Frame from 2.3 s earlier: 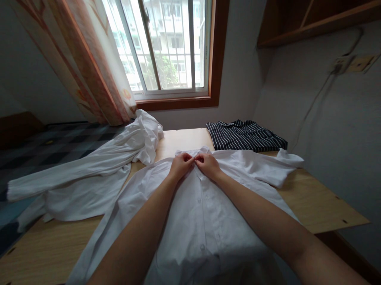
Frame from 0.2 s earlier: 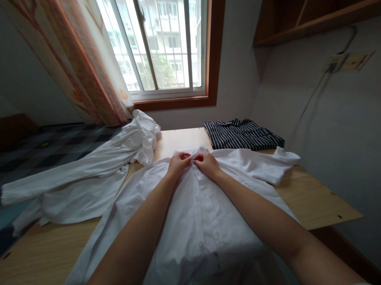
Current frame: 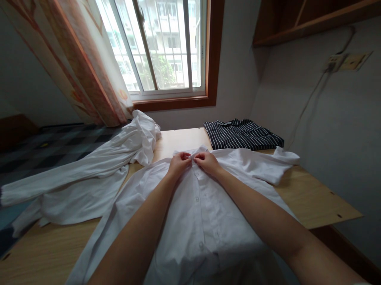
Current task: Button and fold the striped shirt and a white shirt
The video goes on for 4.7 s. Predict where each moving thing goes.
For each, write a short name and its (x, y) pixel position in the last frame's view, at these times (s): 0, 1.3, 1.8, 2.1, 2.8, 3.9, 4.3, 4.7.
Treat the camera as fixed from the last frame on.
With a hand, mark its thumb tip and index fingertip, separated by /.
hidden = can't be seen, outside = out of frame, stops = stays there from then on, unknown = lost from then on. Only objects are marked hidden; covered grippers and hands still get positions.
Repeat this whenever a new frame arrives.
white button-up collared shirt: (199, 201) (199, 201) (199, 201) (198, 201) (200, 201) (199, 201) (196, 195) (196, 192)
left hand: (192, 160)/(191, 157) (187, 163)/(189, 164) (185, 155)/(186, 157) (187, 159)/(189, 158) (191, 163)/(181, 153) (189, 160)/(183, 154) (186, 157)/(180, 151) (191, 159)/(193, 151)
right hand: (194, 159)/(193, 161) (197, 160)/(193, 161) (196, 161)/(192, 160) (197, 161)/(192, 161) (208, 152)/(205, 152) (194, 160)/(199, 151) (190, 157)/(196, 148) (193, 154)/(195, 149)

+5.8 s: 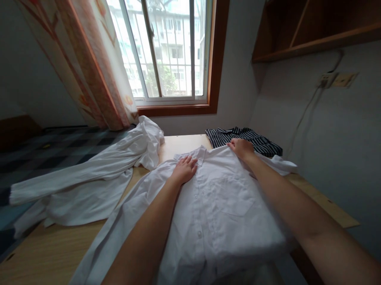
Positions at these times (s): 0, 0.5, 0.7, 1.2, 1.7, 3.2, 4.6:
left hand: (197, 166)/(196, 160) (197, 166)/(197, 160) (197, 166)/(196, 160) (197, 166)/(197, 160) (197, 164)/(197, 158) (192, 158)/(192, 159) (191, 171)/(194, 170)
right hand: (228, 144)/(232, 146) (209, 153)/(210, 150) (208, 151)/(208, 152) (207, 152)/(210, 153) (209, 147)/(210, 148) (196, 170)/(194, 162) (201, 169)/(198, 169)

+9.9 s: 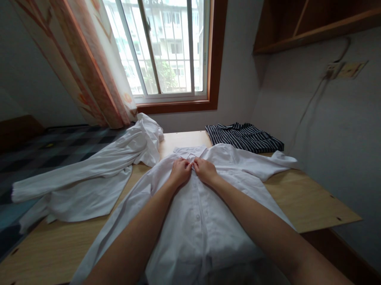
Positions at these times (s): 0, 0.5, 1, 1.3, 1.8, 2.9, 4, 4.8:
left hand: (191, 164)/(191, 167) (189, 167)/(190, 164) (192, 170)/(197, 161) (191, 169)/(196, 164) (194, 164)/(193, 166) (194, 168)/(192, 161) (195, 160)/(194, 153) (184, 162)/(181, 155)
right hand: (194, 163)/(194, 166) (194, 163)/(194, 167) (202, 163)/(199, 162) (204, 164)/(203, 164) (205, 163)/(209, 159) (233, 145)/(236, 145) (200, 162)/(201, 155) (199, 162)/(200, 155)

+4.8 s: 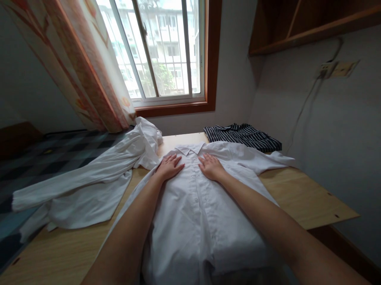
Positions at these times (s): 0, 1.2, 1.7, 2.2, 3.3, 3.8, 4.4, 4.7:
left hand: (184, 165)/(181, 158) (190, 173)/(192, 168) (194, 178)/(193, 180) (193, 181)/(192, 183) (197, 178)/(193, 183) stops
right hand: (199, 164)/(200, 157) (200, 170)/(197, 170) (200, 174)/(200, 176) (198, 182)/(197, 176) (201, 177)/(201, 179) (200, 179)/(200, 180) stops

